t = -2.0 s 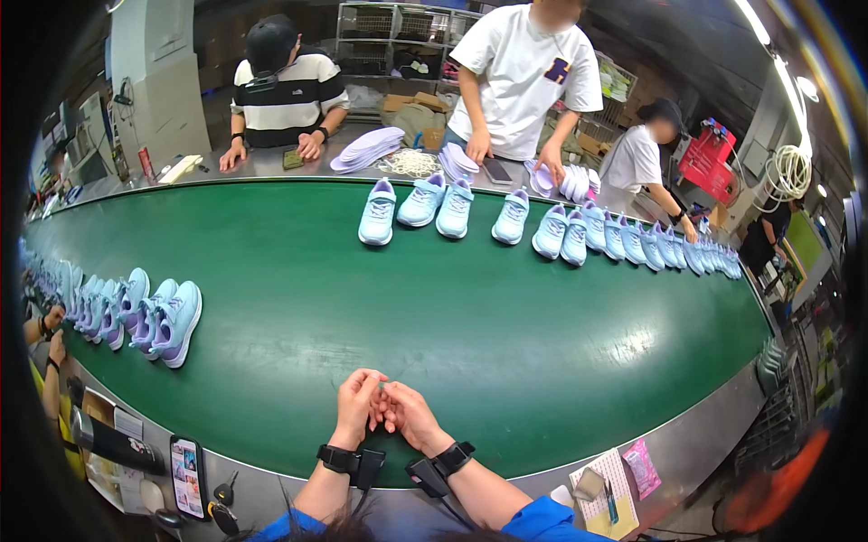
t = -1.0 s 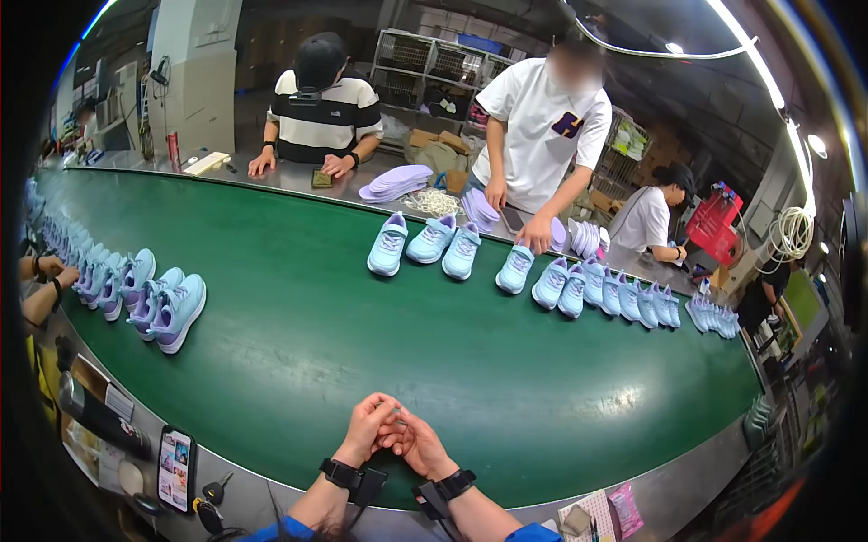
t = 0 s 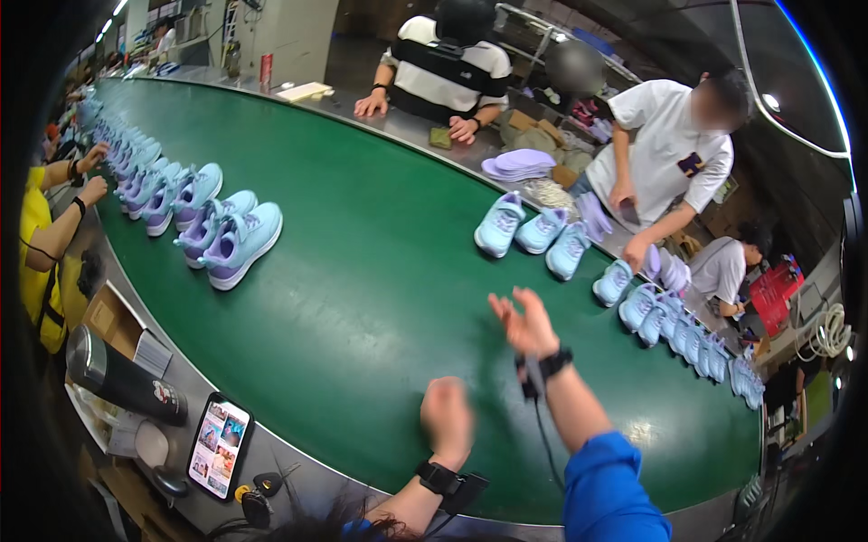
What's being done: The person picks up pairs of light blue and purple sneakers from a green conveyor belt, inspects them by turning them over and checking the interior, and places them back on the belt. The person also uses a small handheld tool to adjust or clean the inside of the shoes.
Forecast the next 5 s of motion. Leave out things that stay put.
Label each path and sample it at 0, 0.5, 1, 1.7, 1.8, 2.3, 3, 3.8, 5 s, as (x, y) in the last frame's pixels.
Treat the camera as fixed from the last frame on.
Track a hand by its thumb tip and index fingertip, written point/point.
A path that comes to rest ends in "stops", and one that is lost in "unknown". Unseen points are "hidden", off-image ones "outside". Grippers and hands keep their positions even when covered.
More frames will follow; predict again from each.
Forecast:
light blue and purple sneaker: (499, 225) (497, 236) (531, 432) (534, 402) (551, 401) (552, 397) (540, 391) (569, 384) (428, 298)
light blue and purple sneaker: (541, 230) (530, 235) (500, 392) (493, 373) (509, 377) (503, 372) (501, 360) (515, 365) (450, 298)
left hand: (456, 383)/(459, 388) (451, 389)/(456, 395) (498, 404)/(484, 374) (473, 410)/(485, 380) (489, 402)/(504, 387) (488, 397)/(514, 395) (488, 419)/(485, 363) (498, 418)/(517, 385) (458, 396)/(449, 388)
right hand: (513, 291)/(519, 289) (503, 256)/(519, 245) (576, 460)/(575, 448) (549, 429)/(539, 420) (560, 428)/(545, 420) (563, 422)/(548, 414) (545, 427)/(534, 410) (572, 432)/(596, 406) (414, 351)/(448, 314)

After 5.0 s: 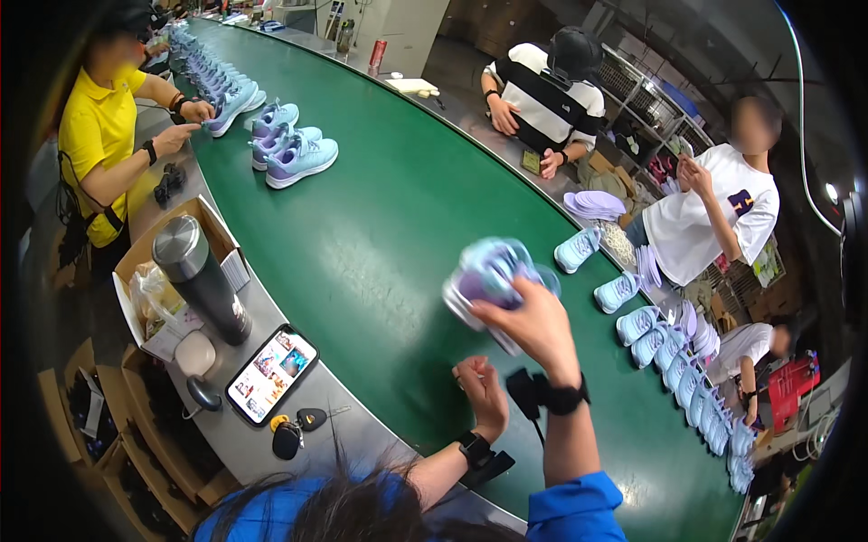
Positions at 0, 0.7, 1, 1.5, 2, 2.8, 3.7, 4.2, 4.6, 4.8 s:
light blue and purple sneaker: (491, 278) (360, 201) stops
light blue and purple sneaker: (507, 285) (311, 181) stops
light blue and purple sneaker: (578, 249) (578, 249) (578, 249) (581, 259) (552, 475) (550, 456) outside outside outside outside
light blue and purple sneaker: (617, 291) (617, 291) (617, 291) (612, 288) (541, 412) (521, 433) outside outside outside outside
left hand: (490, 368)/(485, 360) (502, 376)/(502, 375) (507, 384)/(507, 382) (510, 388)/(511, 386) (503, 367)/(496, 356) (501, 424)/(514, 421) outside/(469, 539) outside/(460, 525) outside/(473, 536) outside/(448, 536)
right hand: (476, 311)/(507, 293) (548, 273)/(558, 266) (558, 259)/(567, 253) (583, 283)/(599, 286) (598, 449)/(611, 428) (553, 473)/(545, 464) outside outside outside outside

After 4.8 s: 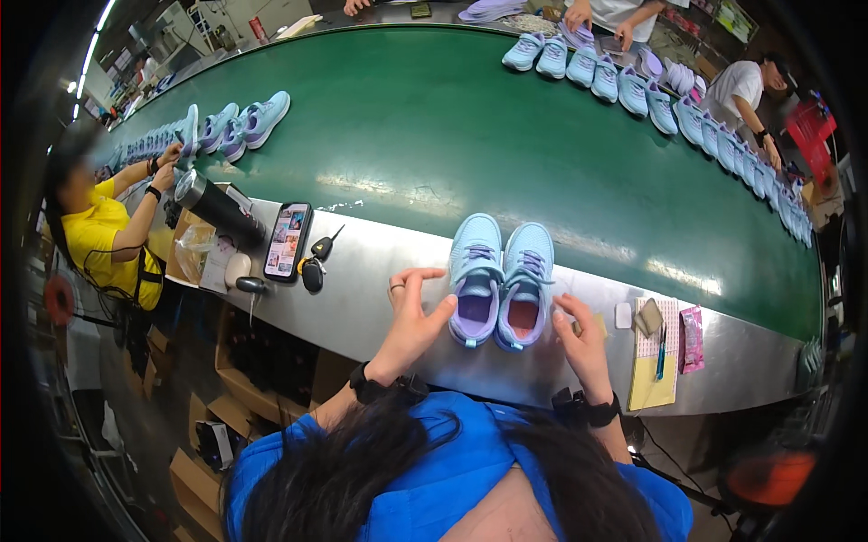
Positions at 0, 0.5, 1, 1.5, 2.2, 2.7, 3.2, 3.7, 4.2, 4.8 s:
light blue and purple sneaker: (475, 278) (475, 278) (475, 278) (475, 278) (479, 265) (480, 257) stops
left hand: (453, 300)/(444, 279) (530, 350)/(524, 337) (524, 347)/(523, 338) (528, 348)/(523, 338) (515, 343)/(518, 307) (516, 342)/(520, 312) (508, 332)/(510, 312) stops
right hand: (557, 319)/(561, 297) (548, 277)/(548, 272) (524, 229)/(522, 225) (563, 291)/(562, 276) (546, 329)/(556, 298) (545, 314)/(541, 300) (581, 339)/(588, 318) (667, 342)/(681, 328) (654, 336)/(674, 323) (631, 342)/(677, 310)

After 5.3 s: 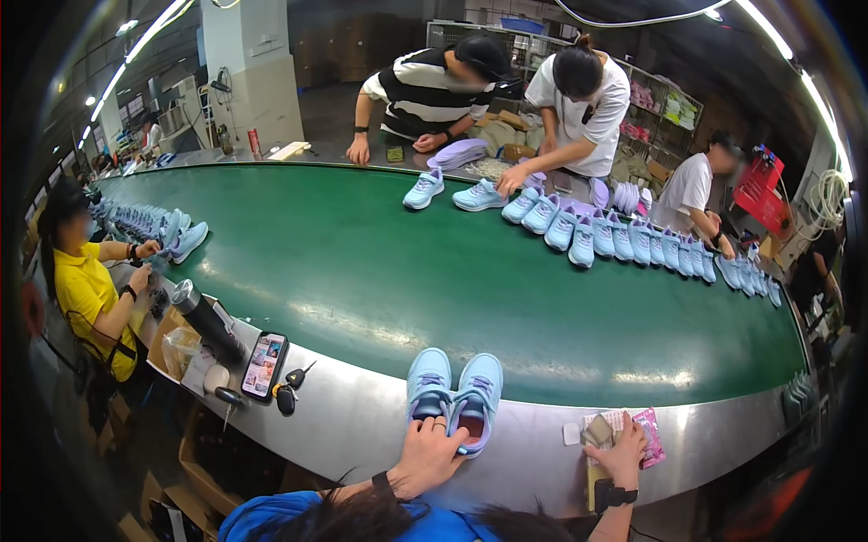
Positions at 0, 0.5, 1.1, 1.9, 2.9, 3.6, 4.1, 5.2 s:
light blue and purple sneaker: (475, 402) (476, 404) (474, 403) (479, 323) (456, 321) (446, 321) (440, 319) (422, 315)
light blue and purple sneaker: (429, 393) (429, 393) (428, 392) (434, 314) (419, 315) (409, 313) (403, 313) (385, 308)
left hand: (465, 455)/(463, 439) (465, 456)/(463, 439) (463, 457)/(461, 440) (471, 364)/(470, 346) (455, 374)/(454, 348) (454, 364)/(445, 346) (444, 361)/(436, 345) (427, 356)/(413, 343)
right hand: (589, 454)/(629, 415) (589, 454)/(629, 417) (594, 448)/(635, 413) (582, 450)/(620, 418) (493, 408)/(502, 375) (503, 355)/(516, 333) (527, 345)/(543, 327) (530, 331)/(541, 310)

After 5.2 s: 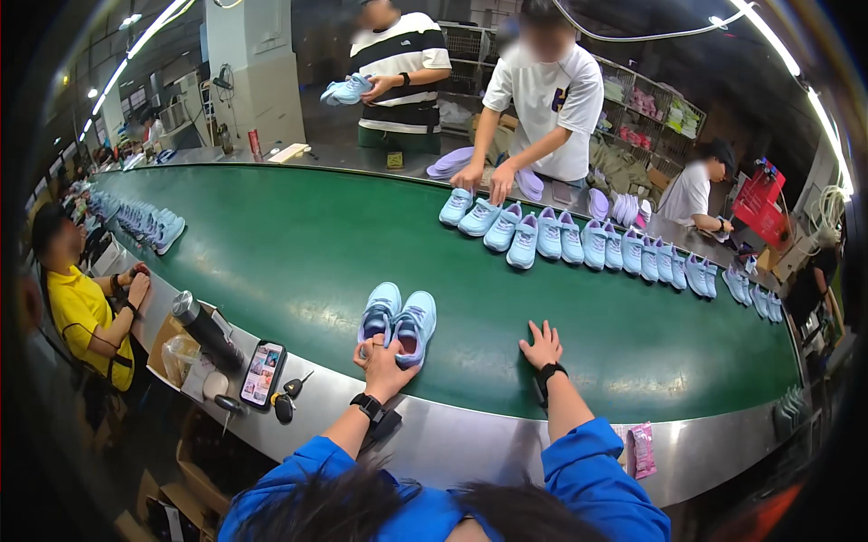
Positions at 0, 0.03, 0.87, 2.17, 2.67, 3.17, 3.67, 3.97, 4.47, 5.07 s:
light blue and purple sneaker: (414, 328) (412, 328) (486, 341) (476, 328) (461, 333) (468, 349) (477, 408) (479, 418) stops
light blue and purple sneaker: (378, 320) (377, 320) (453, 324) (443, 307) (412, 318) stops
purple insole: hidden hidden hidden (488, 377) (461, 386) (491, 394) (538, 436) (528, 426) (521, 433) hidden
left hand: (417, 368)/(404, 354) (417, 368)/(403, 355) (479, 391)/(473, 354) (467, 357)/(469, 338) (460, 332)/(458, 325) (457, 327)/(458, 319) (489, 403)/(491, 394) (503, 418)/(501, 410) stops
right hand: (519, 344)/(531, 324) (520, 344)/(531, 324) (515, 345)/(525, 329) (501, 320)/(523, 317) (478, 386)/(501, 366) (525, 389)/(517, 382) (553, 434)/(548, 429) (523, 448)/(545, 423) (514, 448)/(524, 431) (510, 439)/(519, 428)

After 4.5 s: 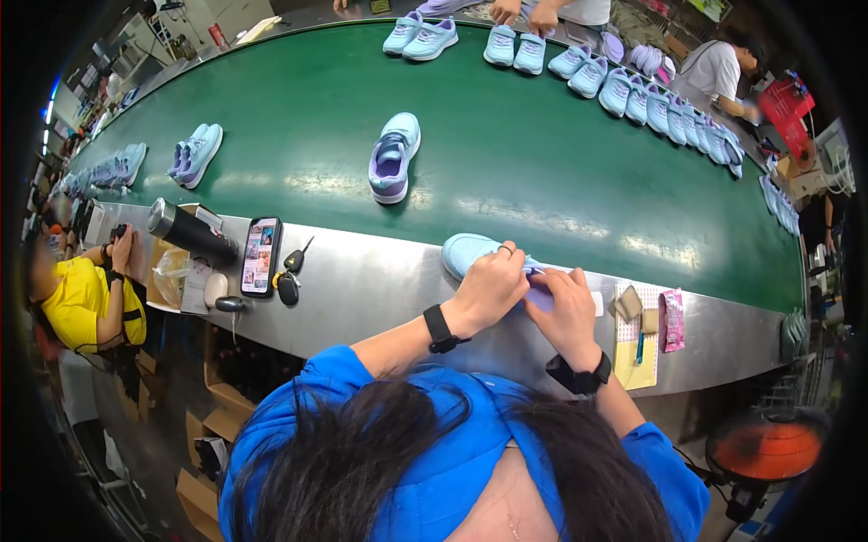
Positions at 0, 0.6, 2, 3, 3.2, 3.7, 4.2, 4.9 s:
light blue and purple sneaker: (494, 268) (492, 267) (496, 273) (506, 276) (509, 277) (511, 283) (522, 296) (309, 124)
light blue and purple sneaker: (395, 159) (395, 159) (395, 159) (395, 159) (395, 159) (340, 162) (467, 282) (268, 129)
left hand: (522, 273)/(515, 267) (524, 270)/(518, 263) (523, 275)/(518, 269) (531, 275)/(525, 267) (528, 267)/(522, 262) (353, 189)/(349, 166) (484, 368)/(506, 339) (299, 138)/(270, 110)
right hand: (530, 303)/(540, 284) (525, 292)/(534, 279) (534, 290)/(538, 286) (553, 287)/(560, 288) (549, 284)/(557, 288) (534, 333)/(548, 319) (517, 337)/(532, 310) (527, 314)/(523, 302)

